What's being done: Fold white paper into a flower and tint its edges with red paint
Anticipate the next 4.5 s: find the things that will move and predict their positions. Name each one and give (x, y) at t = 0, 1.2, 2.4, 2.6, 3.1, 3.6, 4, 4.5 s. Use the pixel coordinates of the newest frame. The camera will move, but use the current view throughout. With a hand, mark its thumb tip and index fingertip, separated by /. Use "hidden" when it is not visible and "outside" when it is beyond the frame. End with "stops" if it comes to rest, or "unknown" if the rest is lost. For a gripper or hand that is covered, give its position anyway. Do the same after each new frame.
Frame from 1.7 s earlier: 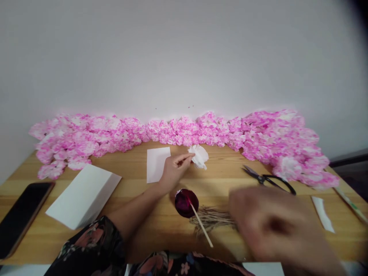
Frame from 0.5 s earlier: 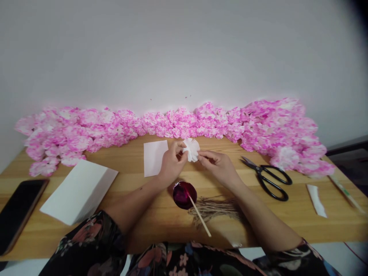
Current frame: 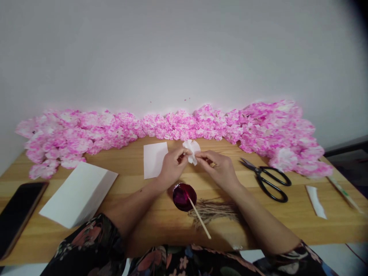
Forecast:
left hand: (186, 156)/(191, 157) (189, 155)/(190, 158) (189, 154)/(189, 156) (189, 155)/(190, 156) (189, 154)/(190, 155) (195, 160)/(195, 161) (192, 158)/(192, 159) (191, 156)/(191, 157)
right hand: (199, 159)/(194, 157) (201, 158)/(196, 156) (200, 157)/(198, 157) (197, 163)/(198, 164) (197, 162)/(198, 163) (201, 160)/(200, 164) (200, 157)/(197, 157) (202, 159)/(197, 158)

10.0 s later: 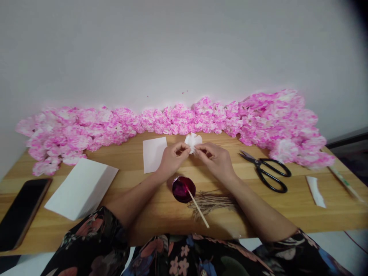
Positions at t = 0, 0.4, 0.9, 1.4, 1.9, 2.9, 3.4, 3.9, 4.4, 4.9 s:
white tissue paper flower: (193, 142) (194, 143) (194, 143) (195, 146) (194, 146) (193, 149) (194, 150) (194, 153) (195, 153) (196, 149)
right hand: (197, 150)/(193, 150) (203, 145)/(200, 144) (197, 150)/(194, 150) (202, 144)/(198, 143) (197, 150)/(193, 150) (198, 150)/(195, 149) (198, 148)/(197, 146) (197, 150)/(192, 150) (197, 147)/(197, 148) (206, 140)/(203, 146)

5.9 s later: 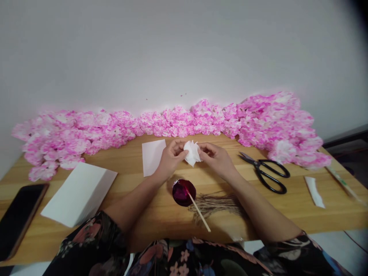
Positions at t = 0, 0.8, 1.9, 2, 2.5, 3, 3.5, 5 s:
left hand: (191, 151)/(186, 144) (189, 149)/(186, 143) (184, 144)/(183, 139) (181, 143)/(183, 137) (199, 159)/(198, 152) (191, 150)/(192, 146) (195, 155)/(194, 146) (195, 154)/(195, 153)
right hand: (197, 151)/(193, 148) (194, 154)/(194, 146) (194, 157)/(193, 150) (197, 154)/(195, 149) (201, 153)/(197, 151) (214, 145)/(208, 138) (195, 154)/(196, 152) (195, 154)/(198, 156)

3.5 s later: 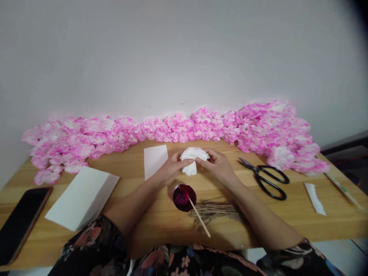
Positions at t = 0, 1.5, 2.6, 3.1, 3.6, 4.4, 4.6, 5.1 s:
white tissue paper flower: (193, 158) (194, 157) (193, 163) (193, 171) (193, 162) (188, 165) stops
left hand: (195, 160)/(194, 152) (195, 160)/(195, 159) (195, 165)/(190, 168) (190, 175)/(194, 173) (195, 164)/(194, 167) (192, 167)/(191, 166) (191, 167)/(191, 165) (193, 165)/(190, 164)
right hand: (195, 159)/(197, 157) (195, 160)/(198, 161) (195, 167)/(191, 166) (193, 175)/(191, 174) (193, 163)/(197, 167) (194, 164)/(191, 164) (193, 164)/(190, 164) (194, 165)/(191, 169)

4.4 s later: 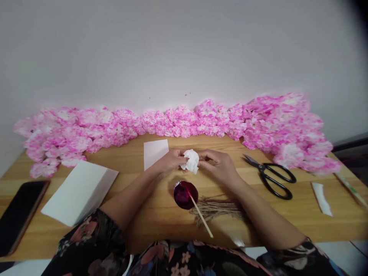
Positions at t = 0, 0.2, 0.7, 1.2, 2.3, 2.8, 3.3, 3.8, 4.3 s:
white tissue paper flower: (190, 161) (190, 160) (189, 160) (200, 150) (200, 145) (199, 144) (199, 141) (197, 146) (198, 144)
left hand: (194, 164)/(193, 162) (193, 163)/(193, 161) (196, 161)/(192, 160) (196, 156)/(194, 152) (191, 150)/(191, 151) (190, 149)/(192, 152) (193, 150)/(195, 155) (191, 148)/(194, 153) (195, 152)/(193, 155)
right hand: (196, 161)/(194, 160) (196, 161)/(193, 161) (196, 161)/(193, 165) (203, 152)/(200, 147) (228, 159)/(222, 146) (207, 189)/(202, 196) (198, 156)/(195, 156) (201, 155)/(194, 149) (200, 155)/(195, 150)

